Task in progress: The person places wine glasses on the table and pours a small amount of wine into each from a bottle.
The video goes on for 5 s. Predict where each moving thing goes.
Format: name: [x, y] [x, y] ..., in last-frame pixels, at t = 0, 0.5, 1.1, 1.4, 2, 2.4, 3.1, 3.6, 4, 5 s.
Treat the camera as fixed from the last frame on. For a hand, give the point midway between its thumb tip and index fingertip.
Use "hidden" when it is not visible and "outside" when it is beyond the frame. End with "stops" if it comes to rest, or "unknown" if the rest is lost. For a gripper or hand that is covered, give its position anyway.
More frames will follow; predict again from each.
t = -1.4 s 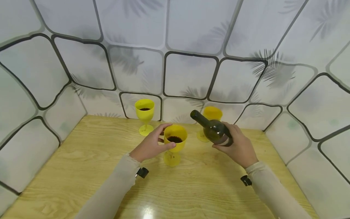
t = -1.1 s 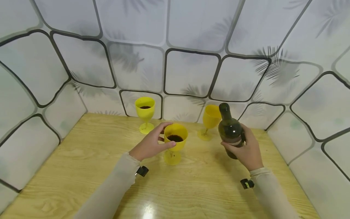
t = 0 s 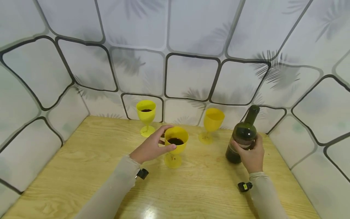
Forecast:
golden yellow plastic goblet: [176, 145] [175, 146] [176, 146] [175, 146] [176, 146] [177, 144] [178, 129] [176, 122] stops
left hand: [176, 136] [176, 136] [175, 135] [175, 136] [177, 141] [178, 140] [177, 125] [173, 119] [173, 122] [209, 122]

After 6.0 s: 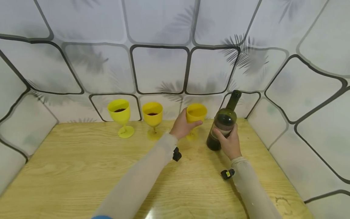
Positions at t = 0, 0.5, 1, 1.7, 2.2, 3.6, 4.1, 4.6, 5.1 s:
dark green wine bottle: [223, 122] [224, 122] [224, 122] [224, 121] [224, 121] [208, 126] [203, 128] [200, 129] [197, 131]
golden yellow plastic goblet: [195, 119] [201, 131] [194, 148] [157, 148] stops
left hand: [196, 115] [202, 125] [196, 143] [159, 143] stops
right hand: [221, 124] [221, 124] [221, 124] [220, 124] [220, 124] [205, 129] [201, 131] [199, 132] [197, 133]

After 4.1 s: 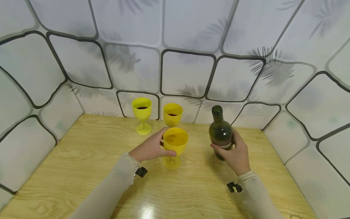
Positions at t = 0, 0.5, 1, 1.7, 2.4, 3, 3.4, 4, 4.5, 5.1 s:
dark green wine bottle: [220, 134] [218, 135] [214, 136] [220, 135] [221, 129] [219, 125] [219, 124] [219, 122] [220, 121] [221, 117]
right hand: [218, 136] [217, 137] [215, 138] [220, 135] [221, 128] [218, 126] [218, 124] [218, 122] [218, 123] [219, 119]

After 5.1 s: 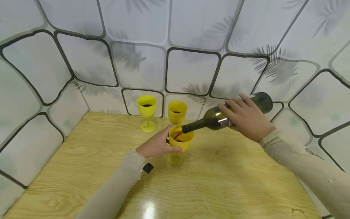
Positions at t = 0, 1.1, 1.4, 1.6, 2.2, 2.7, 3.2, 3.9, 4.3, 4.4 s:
dark green wine bottle: [226, 114] [226, 109] [226, 107] [226, 106] [225, 103] [225, 100] [223, 101] [222, 108] [222, 110] [221, 111]
right hand: [224, 117] [224, 110] [225, 108] [225, 106] [224, 103] [223, 99] [221, 102] [219, 106] [219, 109] [219, 111]

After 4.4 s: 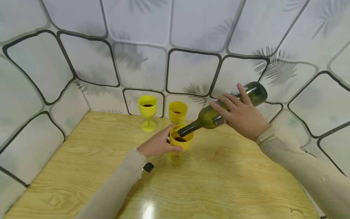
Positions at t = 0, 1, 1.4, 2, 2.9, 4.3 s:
dark green wine bottle: [221, 112] [220, 122] [227, 128] [223, 134] [239, 131] [248, 132]
right hand: [219, 112] [221, 124] [224, 128] [220, 134] [235, 133] [245, 134]

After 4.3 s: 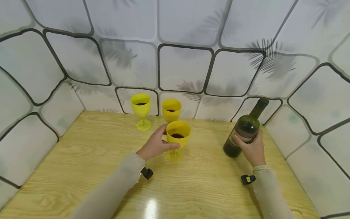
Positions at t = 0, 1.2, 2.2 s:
golden yellow plastic goblet: [177, 139] [200, 119] [200, 118]
left hand: [178, 135] [199, 115] [156, 124]

